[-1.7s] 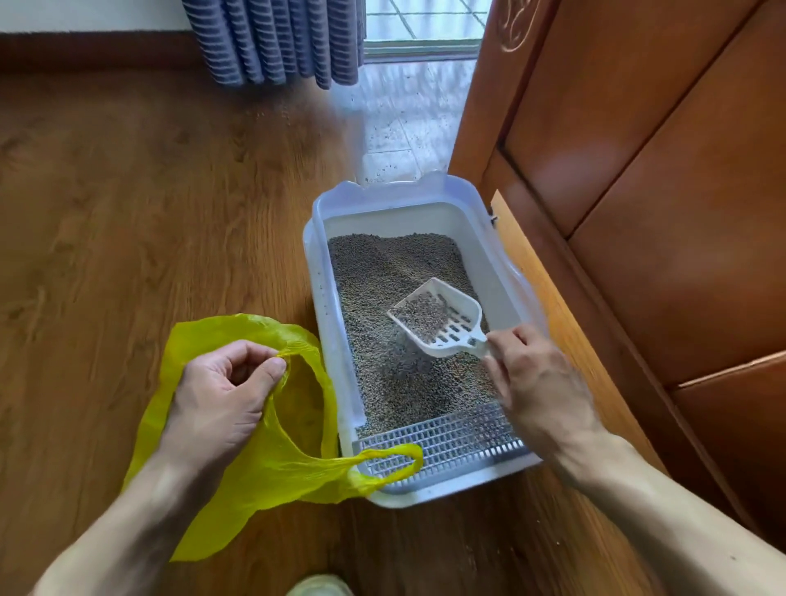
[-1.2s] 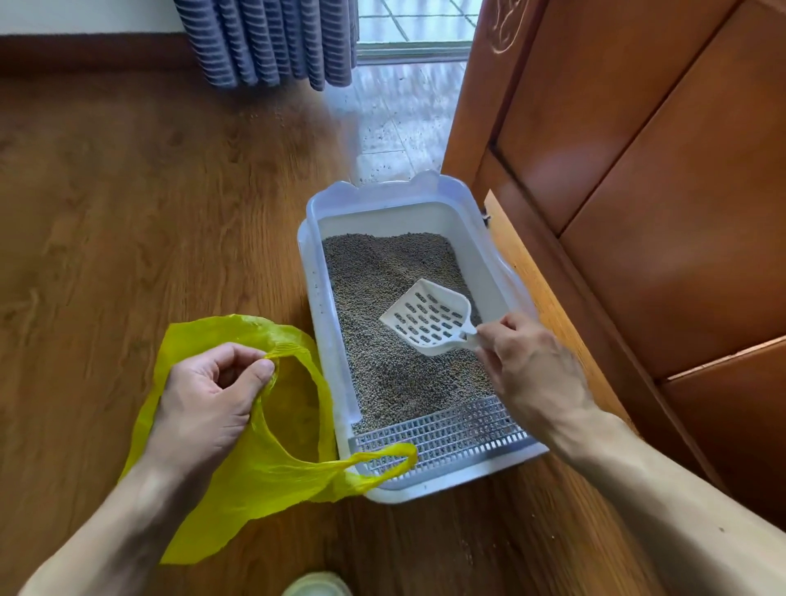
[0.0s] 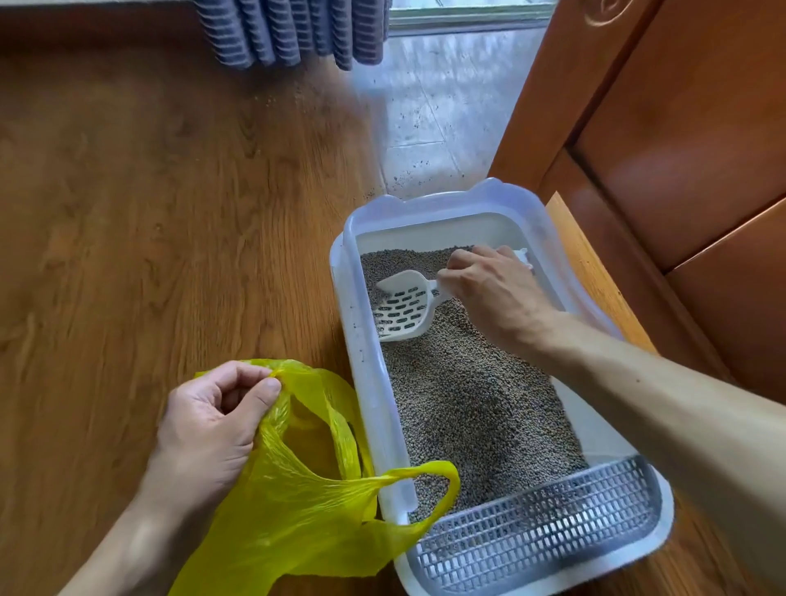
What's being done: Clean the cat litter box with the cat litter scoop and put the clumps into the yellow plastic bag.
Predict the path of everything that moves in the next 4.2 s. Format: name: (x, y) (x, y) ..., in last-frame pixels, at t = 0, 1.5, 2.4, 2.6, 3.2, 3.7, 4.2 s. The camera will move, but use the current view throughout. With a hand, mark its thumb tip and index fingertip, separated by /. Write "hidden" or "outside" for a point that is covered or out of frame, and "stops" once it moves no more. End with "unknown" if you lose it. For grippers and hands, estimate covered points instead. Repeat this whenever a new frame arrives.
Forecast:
white slotted litter scoop: (415, 302) (553, 419) (371, 593) (351, 548) outside outside outside
yellow plastic bag: (301, 485) (304, 557) (260, 581) (255, 590) (255, 566) (243, 587) (261, 583)
small gray litter clump: hidden (520, 383) (347, 515) (331, 477) (319, 557) hidden hidden
left hand: (278, 379)/(284, 387) (301, 444)/(311, 451) (262, 453)/(269, 461) (258, 458)/(266, 463) (251, 456)/(256, 462) (242, 468)/(248, 476) (248, 463)/(254, 475)
right hand: (451, 280)/(439, 282) (627, 433)/(619, 427) (479, 548)/(470, 542) (462, 531)/(443, 527) outside (409, 548)/(391, 566) (556, 570)/(534, 537)

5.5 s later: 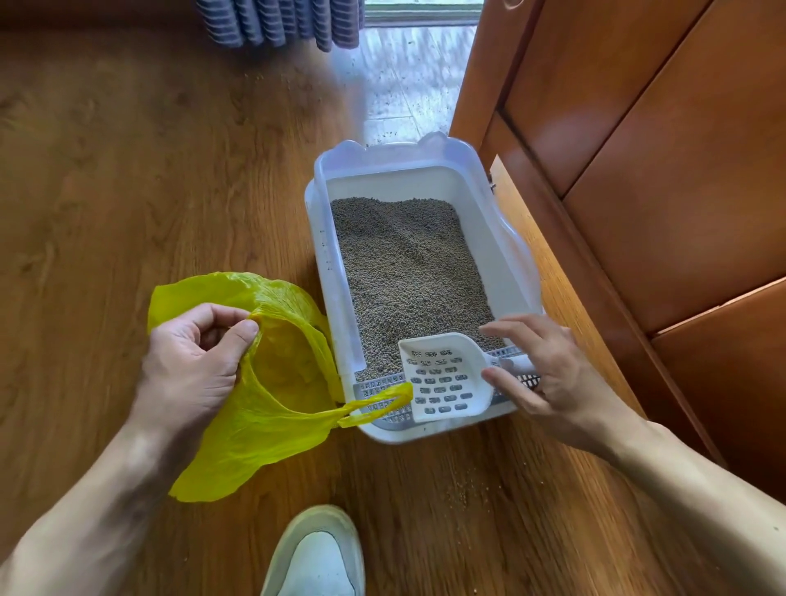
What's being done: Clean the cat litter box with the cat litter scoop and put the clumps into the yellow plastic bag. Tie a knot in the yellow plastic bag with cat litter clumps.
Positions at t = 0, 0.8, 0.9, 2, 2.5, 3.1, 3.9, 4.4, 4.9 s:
white slotted litter scoop: (459, 376) (479, 369) stops
yellow plastic bag: (258, 391) (255, 386) (260, 391) (178, 431) (85, 393) (44, 425) (81, 433) (0, 488) (22, 511)
left hand: (252, 318)/(255, 321) (264, 315)/(244, 265) (299, 334)/(298, 275) outside outside outside outside/(1, 382) outside outside
right hand: (486, 368)/(479, 332) (377, 373)/(372, 368) (376, 373)/(371, 368) (278, 244)/(265, 246) (249, 268)/(217, 248) (192, 279)/(166, 216) (149, 377)/(177, 306) (144, 365)/(176, 377) (85, 447)/(69, 368)

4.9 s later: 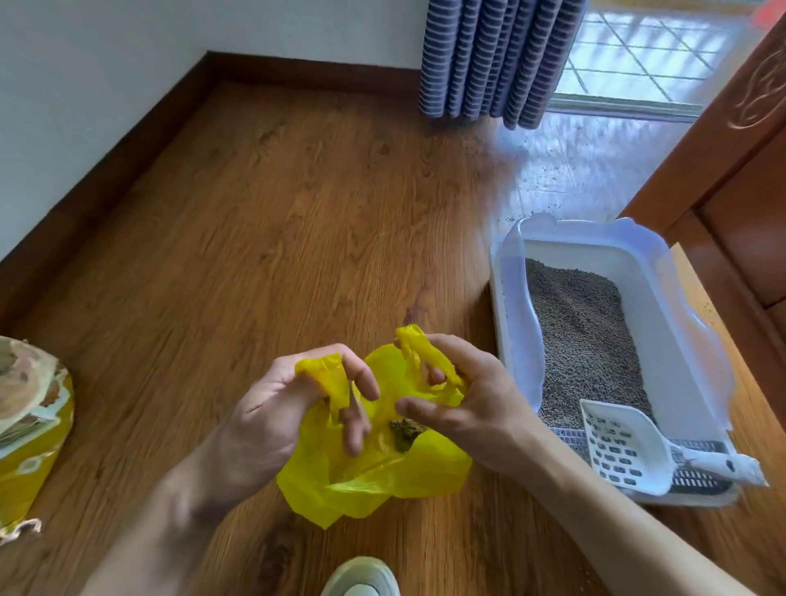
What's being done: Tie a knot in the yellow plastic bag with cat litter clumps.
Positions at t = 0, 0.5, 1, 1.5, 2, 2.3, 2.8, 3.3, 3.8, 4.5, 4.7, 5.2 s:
yellow plastic bag: (378, 440) (371, 435) (402, 492) (408, 496) (437, 491) (421, 469) (400, 458) (387, 457) (402, 458) (433, 448) (420, 449) (389, 418)
left hand: (349, 370)/(375, 395) (318, 357)/(330, 308) (389, 339)/(401, 382) (401, 403)/(401, 409) (458, 438)/(448, 389) (395, 378)/(402, 417) (365, 353)/(375, 383) (376, 342)/(388, 362) (414, 366)/(428, 387) (453, 437)/(442, 420) (421, 411)/(410, 404) (319, 392)/(312, 402)
right hand: (393, 408)/(395, 349) (422, 353)/(437, 386) (389, 399)/(405, 424) (392, 414)/(385, 431) (414, 386)/(412, 409) (442, 364)/(432, 380) (437, 384)/(434, 356) (421, 413)/(420, 378) (416, 422)/(451, 422) (441, 386)/(458, 406) (449, 376)/(460, 394) (508, 373)/(516, 397)

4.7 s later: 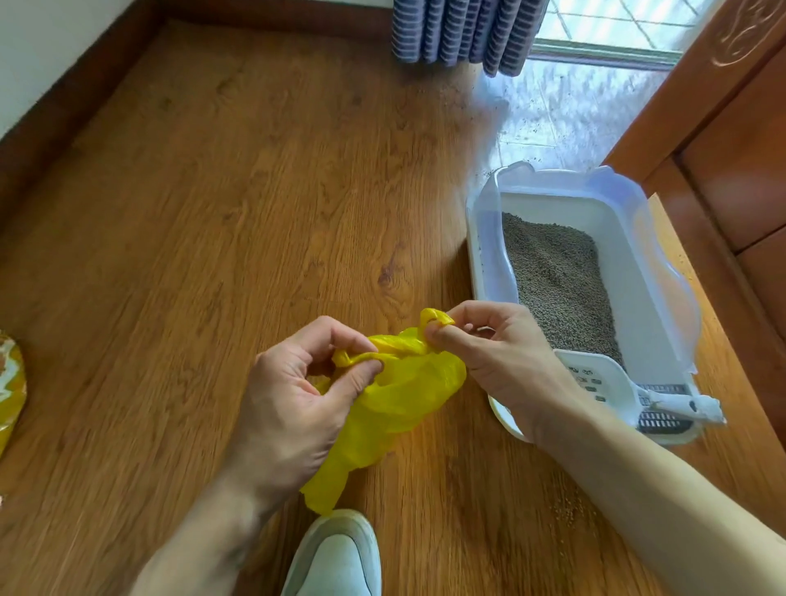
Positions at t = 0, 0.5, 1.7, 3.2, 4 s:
yellow plastic bag: (387, 399) (359, 373) (384, 410) (355, 426) (360, 443)
left hand: (388, 361)/(375, 354) (279, 346)/(275, 359) (330, 354)/(335, 343) (282, 364)/(301, 398) (316, 288)/(339, 310)
right hand: (417, 325)/(430, 344) (482, 325)/(489, 348) (447, 307)/(441, 349) (384, 407)/(380, 389) (370, 437)/(381, 436)

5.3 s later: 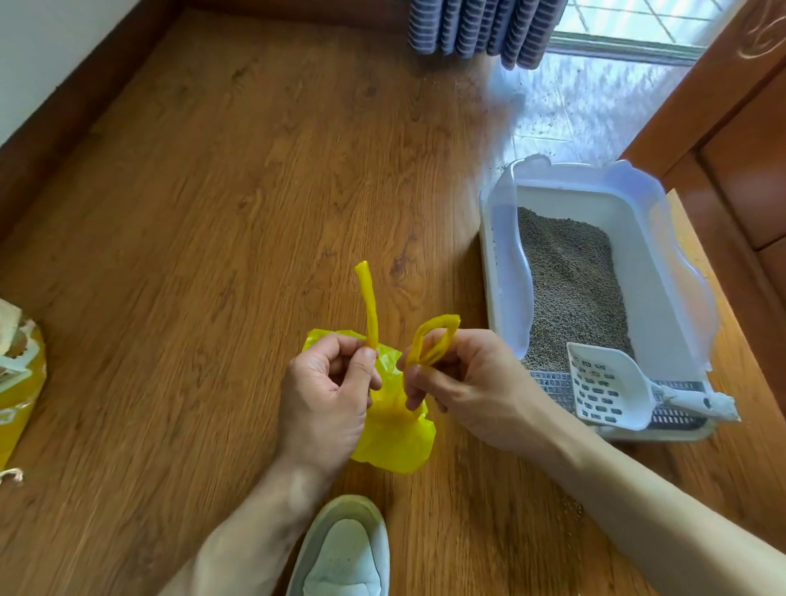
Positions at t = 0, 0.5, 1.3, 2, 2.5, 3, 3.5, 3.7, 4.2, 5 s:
yellow plastic bag: (388, 412) (402, 459) (427, 459) (399, 411) (390, 393) (400, 405) (388, 396) (390, 397) (396, 391) (389, 383)
left hand: (373, 343)/(376, 360) (407, 388)/(414, 398) (436, 401)/(433, 371) (395, 374)/(382, 373) (409, 382)/(397, 376) (414, 385)/(407, 378) (406, 385)/(399, 382) (415, 392)/(407, 398) (395, 380)/(390, 386) (322, 366)/(327, 365)
right hand: (405, 371)/(409, 380) (389, 385)/(395, 382) (394, 381)/(427, 362) (419, 357)/(401, 361) (403, 392)/(414, 385) (421, 384)/(443, 390) (412, 367)/(416, 388) (405, 356)/(425, 387) (415, 364)/(431, 384) (457, 363)/(447, 370)

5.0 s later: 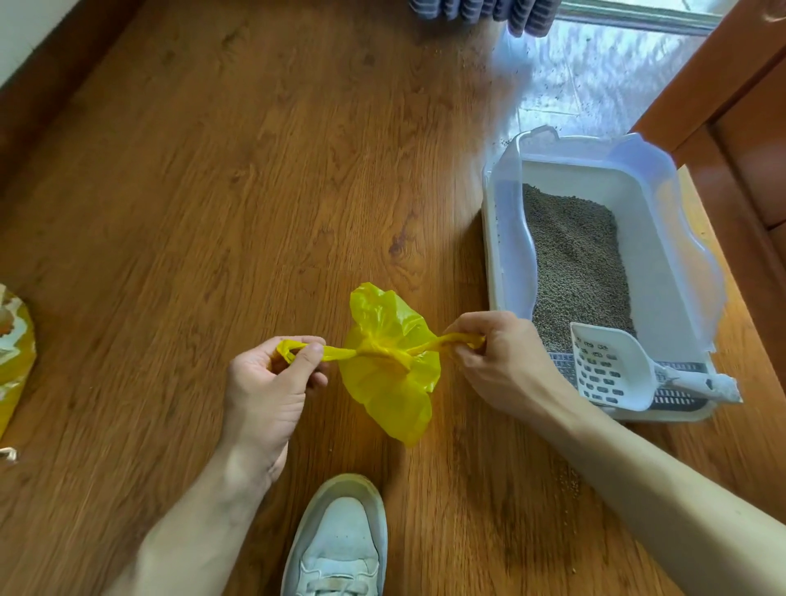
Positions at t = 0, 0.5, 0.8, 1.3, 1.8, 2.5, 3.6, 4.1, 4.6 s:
yellow plastic bag: (388, 362) (361, 346) (364, 345) (361, 350) (359, 343) (385, 376) (398, 386) (394, 393) (379, 363)
left hand: (319, 346)/(324, 344) (283, 318)/(281, 350) (273, 310)/(272, 359) (269, 330)/(251, 371) (314, 311)/(306, 326) (351, 329)/(334, 301) (416, 374)/(425, 354) (392, 339)/(392, 362) (385, 344)/(373, 347)
right hand: (458, 342)/(447, 350) (431, 310)/(428, 332) (440, 302)/(441, 323) (459, 320)/(467, 337) (430, 306)/(418, 318) (424, 317)/(429, 299) (397, 360)/(409, 350) (397, 353)/(427, 350) (396, 370)/(387, 353)

